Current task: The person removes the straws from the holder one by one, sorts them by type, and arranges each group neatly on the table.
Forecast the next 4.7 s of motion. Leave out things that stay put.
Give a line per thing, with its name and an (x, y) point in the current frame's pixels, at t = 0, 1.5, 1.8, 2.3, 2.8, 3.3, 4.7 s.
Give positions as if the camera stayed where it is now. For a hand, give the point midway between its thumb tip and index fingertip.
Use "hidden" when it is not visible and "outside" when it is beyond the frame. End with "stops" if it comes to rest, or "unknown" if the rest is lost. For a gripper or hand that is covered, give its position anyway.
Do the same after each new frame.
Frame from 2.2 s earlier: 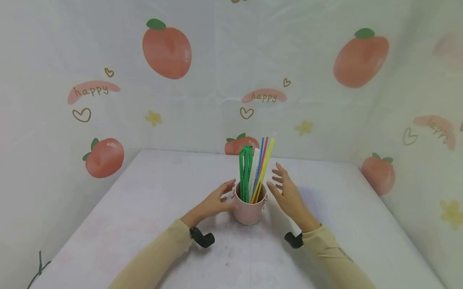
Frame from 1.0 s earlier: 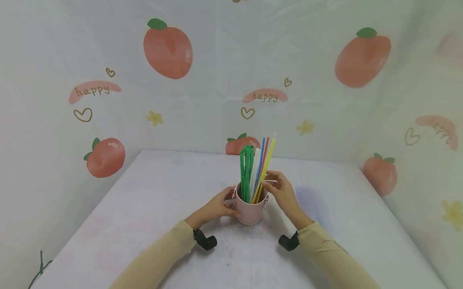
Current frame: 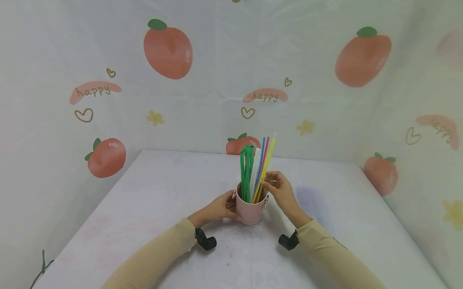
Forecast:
yellow straw: (265, 173) (265, 173) (264, 173) (272, 168) (290, 154) (307, 146) (274, 193)
right hand: (262, 179) (261, 180) (262, 180) (268, 173) (289, 153) (305, 145) (272, 184)

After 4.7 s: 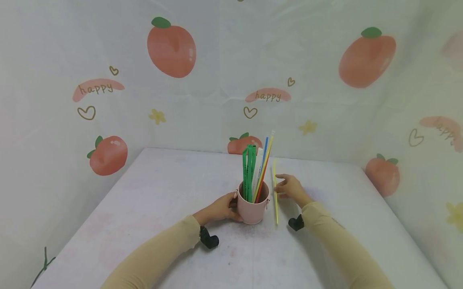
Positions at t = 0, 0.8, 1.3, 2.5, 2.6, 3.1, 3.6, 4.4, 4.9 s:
right hand: (274, 184) (272, 190) (271, 190) (272, 191) (272, 190) (272, 190) (272, 192) (280, 169) (281, 155)

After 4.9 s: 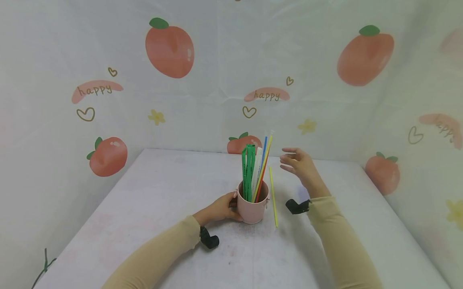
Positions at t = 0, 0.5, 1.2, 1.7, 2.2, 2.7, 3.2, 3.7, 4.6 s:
yellow straw: (262, 171) (262, 171) (262, 171) (262, 171) (263, 171) (266, 170) (271, 167) (276, 164) (292, 144)
right hand: (280, 154) (268, 158) (262, 165) (261, 166) (261, 166) (265, 164) (271, 160) (278, 153) (294, 135)

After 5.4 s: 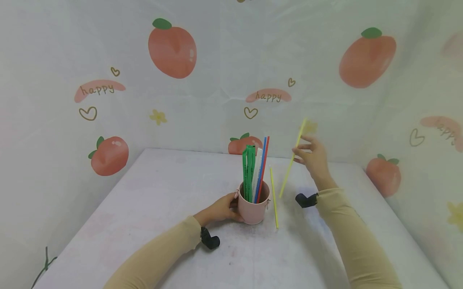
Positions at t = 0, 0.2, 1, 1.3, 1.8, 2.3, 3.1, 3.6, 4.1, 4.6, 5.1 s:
yellow straw: (293, 158) (290, 164) (283, 188) (281, 192) (280, 196) stops
right hand: (296, 143) (292, 149) (281, 171) (279, 176) (277, 182) (276, 184) stops

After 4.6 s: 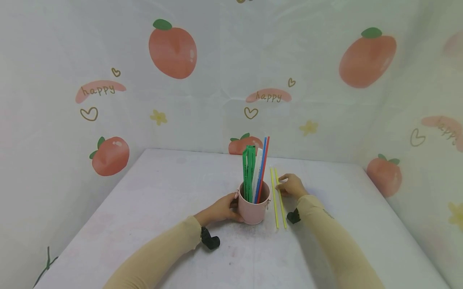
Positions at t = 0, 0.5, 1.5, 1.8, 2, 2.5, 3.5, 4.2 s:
right hand: (277, 185) (278, 186) (277, 162) (276, 158) (272, 160) (264, 167) (262, 173) (269, 166)

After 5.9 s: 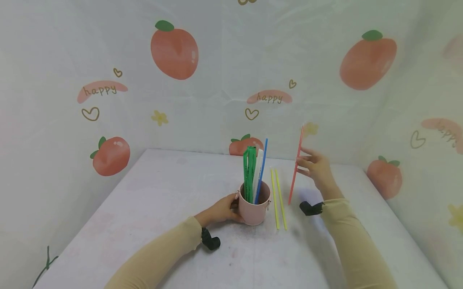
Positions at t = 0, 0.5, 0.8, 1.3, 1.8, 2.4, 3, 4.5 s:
red straw: (297, 165) (291, 183) (289, 190) (288, 196) (286, 198) stops
right hand: (298, 154) (289, 172) (287, 179) (285, 186) (284, 189) stops

